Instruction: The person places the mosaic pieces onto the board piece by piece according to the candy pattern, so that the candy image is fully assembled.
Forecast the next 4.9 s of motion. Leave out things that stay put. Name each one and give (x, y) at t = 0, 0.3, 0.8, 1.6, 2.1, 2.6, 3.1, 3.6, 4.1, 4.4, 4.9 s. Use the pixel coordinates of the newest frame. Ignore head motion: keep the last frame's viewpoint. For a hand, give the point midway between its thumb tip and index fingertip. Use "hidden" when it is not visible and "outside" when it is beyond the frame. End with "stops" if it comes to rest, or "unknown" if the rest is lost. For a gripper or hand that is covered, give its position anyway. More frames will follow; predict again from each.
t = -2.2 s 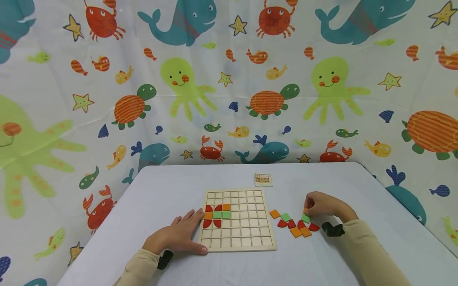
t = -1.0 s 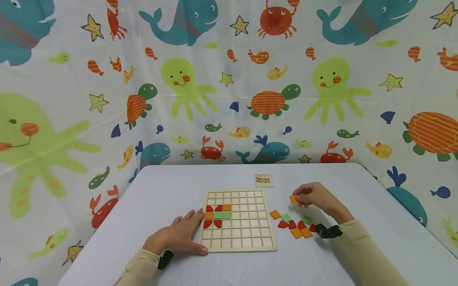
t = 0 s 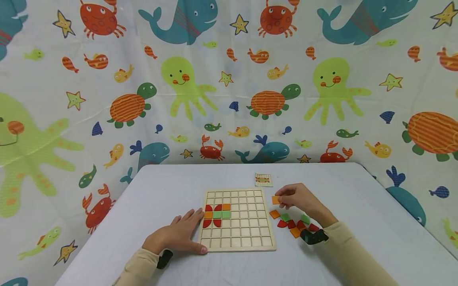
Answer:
orange square tile: (276, 199) (272, 200) (260, 205) (232, 214) (226, 222) stops
right hand: (273, 198) (268, 199) (256, 202) (228, 213) (222, 220) (221, 221) (222, 222) (225, 221) (239, 208) (248, 206) (259, 204)

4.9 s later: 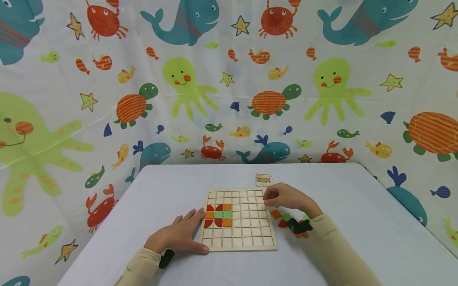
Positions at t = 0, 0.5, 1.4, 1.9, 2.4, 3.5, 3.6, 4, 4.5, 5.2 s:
orange square tile: (276, 214) (276, 214) (275, 213) (275, 212) (275, 209) (260, 193) (259, 191) (251, 188) (236, 195) (237, 205)
right hand: (260, 204) (271, 210) (271, 218) (271, 215) (268, 210) (257, 190) (256, 188) (248, 187) (234, 194) (233, 204)

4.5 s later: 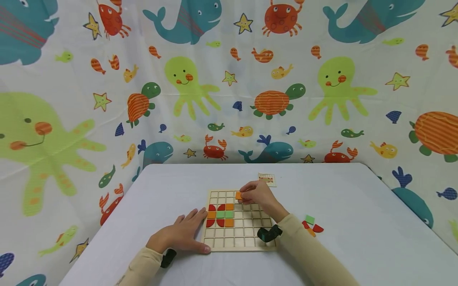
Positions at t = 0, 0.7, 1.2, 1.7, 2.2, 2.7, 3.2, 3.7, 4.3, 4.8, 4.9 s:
orange square tile: (239, 195) (239, 205) stops
right hand: (236, 194) (235, 204) (235, 205) (235, 205) (238, 202) (252, 199) (272, 208) (284, 217) (283, 219) (283, 215) (282, 213)

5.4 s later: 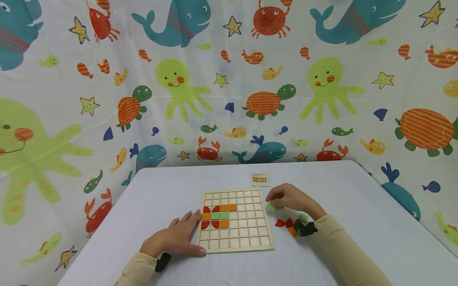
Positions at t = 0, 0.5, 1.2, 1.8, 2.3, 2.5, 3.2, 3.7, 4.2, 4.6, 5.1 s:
green square tile: (271, 207) (258, 198) (240, 193) (233, 206) (234, 213) stops
right hand: (266, 204) (255, 195) (238, 192) (230, 204) (229, 211) (229, 211) (230, 212) (230, 213) (231, 213) (233, 211) (247, 207)

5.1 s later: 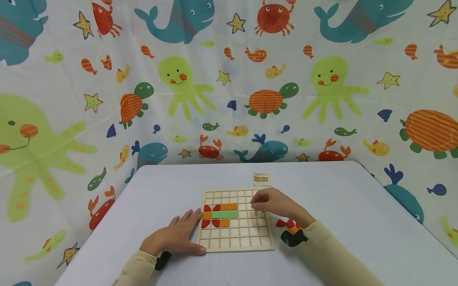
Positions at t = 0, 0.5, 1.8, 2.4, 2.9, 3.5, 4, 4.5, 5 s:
orange square tile: (293, 230) (293, 230) (294, 231) (277, 222) (264, 219) (251, 218) (237, 214) (232, 217) (230, 218)
right hand: (248, 207) (277, 215) (287, 234) (273, 223) (261, 218) (248, 218) (234, 215) (228, 216) (226, 217)

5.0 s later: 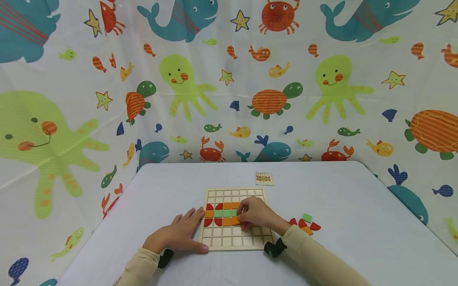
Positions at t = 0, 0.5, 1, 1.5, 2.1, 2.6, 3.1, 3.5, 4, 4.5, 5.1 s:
orange square tile: (307, 230) (307, 230) (307, 230) (307, 230) (305, 230) (302, 227) (299, 224) (305, 231) stops
red quarter-circle tile: (284, 224) (284, 224) (284, 224) (284, 224) (284, 224) (284, 224) (284, 224) (284, 224) (284, 224) (282, 221) (268, 206)
right hand: (232, 220) (238, 219) (266, 213) (295, 220) (303, 233) (300, 230) (294, 225) (299, 231) (291, 226) (276, 227) (263, 207)

